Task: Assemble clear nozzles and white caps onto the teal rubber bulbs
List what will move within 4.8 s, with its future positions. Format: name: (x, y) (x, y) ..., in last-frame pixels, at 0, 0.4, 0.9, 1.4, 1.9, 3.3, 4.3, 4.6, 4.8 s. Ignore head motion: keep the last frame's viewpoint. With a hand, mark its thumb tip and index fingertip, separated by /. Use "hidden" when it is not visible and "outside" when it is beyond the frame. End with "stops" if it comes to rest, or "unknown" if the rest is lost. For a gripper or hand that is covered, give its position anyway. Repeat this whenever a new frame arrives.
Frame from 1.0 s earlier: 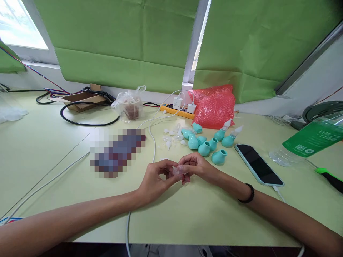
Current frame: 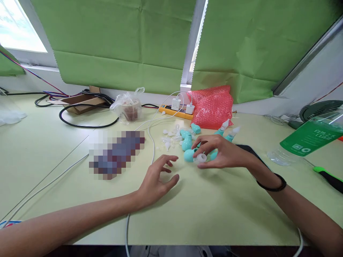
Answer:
teal rubber bulb: (190, 155) (170, 169) (167, 171) (167, 172) (169, 175) (167, 178) (164, 175) (166, 177) (167, 178)
clear plastic nozzle: (201, 159) (188, 163) (186, 159) (184, 167) (186, 172) (182, 173) (179, 168) (181, 170) (181, 172)
left hand: (177, 175)/(179, 161) (172, 176)/(177, 160) (179, 173)/(176, 166) (180, 175)/(178, 169) (184, 180)/(181, 176) (180, 183)/(178, 177) (179, 175)/(177, 171) (179, 178)/(178, 173) (179, 179)/(178, 176)
right hand: (198, 167)/(194, 161) (189, 168)/(180, 163) (186, 165)/(182, 154) (186, 174)/(180, 166) (187, 181)/(182, 177) (169, 146)/(169, 152) (192, 170)/(185, 161) (193, 174)/(187, 170) (192, 175)/(187, 171)

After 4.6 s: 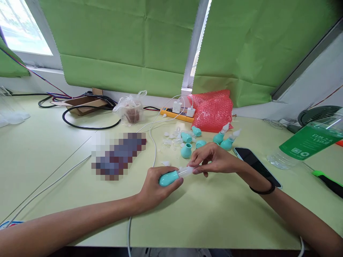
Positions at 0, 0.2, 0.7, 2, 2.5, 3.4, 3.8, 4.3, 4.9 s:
teal rubber bulb: (168, 178) (169, 180) (167, 180) (173, 178) (214, 132) (210, 137) stops
clear plastic nozzle: (183, 172) (183, 173) (181, 171) (182, 164) (219, 125) (214, 130) stops
white pointed cap: (191, 170) (189, 172) (187, 168) (189, 158) (222, 122) (217, 125) stops
small translucent valve insert: (166, 163) (166, 163) (166, 163) (166, 163) (166, 163) (166, 163) (170, 169) (168, 167) (173, 167)
left hand: (182, 179)/(181, 175) (182, 180)/(180, 177) (181, 178)/(179, 171) (174, 170)/(180, 164) (173, 169)/(178, 164) (169, 168)/(173, 153) (165, 175)/(180, 168) (167, 173)/(176, 170) (179, 170)/(181, 167)
right hand: (196, 176)/(190, 172) (194, 176)/(190, 173) (190, 172)/(186, 164) (192, 158)/(189, 155) (223, 119)/(222, 118) (182, 161)/(177, 144) (173, 149)/(164, 137) (167, 150)/(168, 154) (182, 168)/(177, 168)

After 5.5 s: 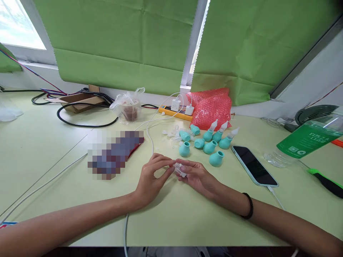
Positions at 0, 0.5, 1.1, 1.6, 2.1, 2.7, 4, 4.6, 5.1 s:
teal rubber bulb: (184, 149) (184, 149) (184, 149) (184, 149) (184, 149) (184, 149) (184, 149) (182, 148) (169, 168)
clear plastic nozzle: (181, 170) (182, 170) (184, 170) (183, 170) (184, 171) (177, 173) (175, 176) (187, 153) (192, 153)
left hand: (174, 169)/(179, 165) (176, 172)/(178, 168) (173, 171)/(184, 168) (174, 170)/(179, 169) (176, 175)/(181, 174) (181, 177)/(181, 175) (181, 181)/(179, 175) (174, 171)/(175, 158) (173, 175)/(173, 163)
right hand: (181, 168)/(176, 162) (179, 173)/(178, 165) (180, 175)/(181, 165) (180, 174)/(181, 166) (180, 175)/(181, 166) (181, 180)/(180, 171) (182, 178)/(172, 170) (186, 158)/(182, 152) (189, 161)/(188, 158)

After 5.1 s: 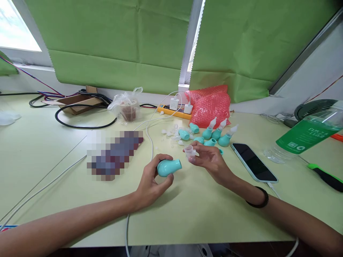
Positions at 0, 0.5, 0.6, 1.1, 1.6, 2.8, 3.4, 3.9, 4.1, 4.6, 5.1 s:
teal rubber bulb: (168, 168) (167, 172) (167, 171) (166, 172) (166, 174) (160, 170) (162, 165) (162, 165) (163, 166) (163, 169) (170, 175)
clear plastic nozzle: (190, 151) (188, 157) (186, 160) (184, 167) (183, 170) (178, 162) (180, 161) (180, 160) (180, 161) (179, 163) (185, 166)
left hand: (173, 174)/(173, 162) (178, 173)/(175, 166) (178, 173)/(175, 166) (180, 176)/(176, 166) (180, 177)/(176, 169) (176, 168)/(173, 168) (166, 165)/(166, 159) (163, 160)/(165, 161) (166, 163)/(167, 162) (176, 170)/(173, 164) (180, 179)/(178, 165)
right hand: (188, 160)/(187, 157) (187, 163)/(187, 154) (186, 165)/(186, 158) (185, 175)/(181, 166) (182, 177)/(182, 177) (181, 144)/(179, 143) (194, 164)/(188, 156) (192, 164)/(189, 158) (191, 164)/(188, 158) (190, 167)/(187, 162) (194, 164)/(193, 156)

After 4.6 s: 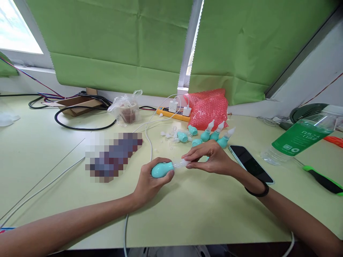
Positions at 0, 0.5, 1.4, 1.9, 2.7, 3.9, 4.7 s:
teal rubber bulb: (162, 170) (169, 176) (190, 147) stops
clear plastic nozzle: (178, 165) (184, 167) (193, 139) hidden hidden (192, 140) (192, 140)
white pointed cap: (184, 163) (193, 161) (195, 134) stops
left hand: (174, 172)/(172, 165) (178, 181)/(177, 167) (166, 166)/(173, 164) (166, 172)/(175, 171) (168, 171)/(173, 169) (169, 171)/(167, 169) (172, 168)/(176, 159)
right hand: (188, 169)/(185, 164) (193, 166)/(191, 158) (196, 133)/(196, 126) (171, 150)/(165, 152) (174, 145)/(171, 149) (169, 155)/(161, 154) (180, 168)/(171, 166)

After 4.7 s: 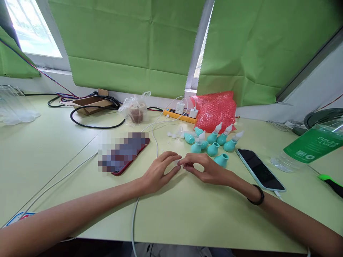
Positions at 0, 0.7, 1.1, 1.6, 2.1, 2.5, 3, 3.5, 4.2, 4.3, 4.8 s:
clear plastic nozzle: (181, 164) (182, 174) (182, 173) (179, 173) (179, 173) (177, 172) (187, 177) (188, 178) (188, 177) (187, 175) (185, 176)
left hand: (179, 168)/(183, 159) (183, 180)/(183, 172) (182, 179)/(182, 171) (182, 177)/(183, 172) (182, 176)/(183, 173) (180, 175)/(182, 170) (182, 180)/(186, 176) (181, 180)/(186, 178) (182, 180)/(188, 178) (185, 181)/(187, 176) (185, 181)/(186, 173)
right hand: (187, 168)/(178, 166) (187, 173)/(185, 171) (188, 171)/(185, 168) (188, 176)/(184, 176) (188, 177)/(184, 177) (188, 179)/(181, 173) (184, 184)/(180, 177) (184, 184)/(182, 182) (185, 181)/(181, 176) (186, 184)/(181, 170) (189, 182)/(185, 176)

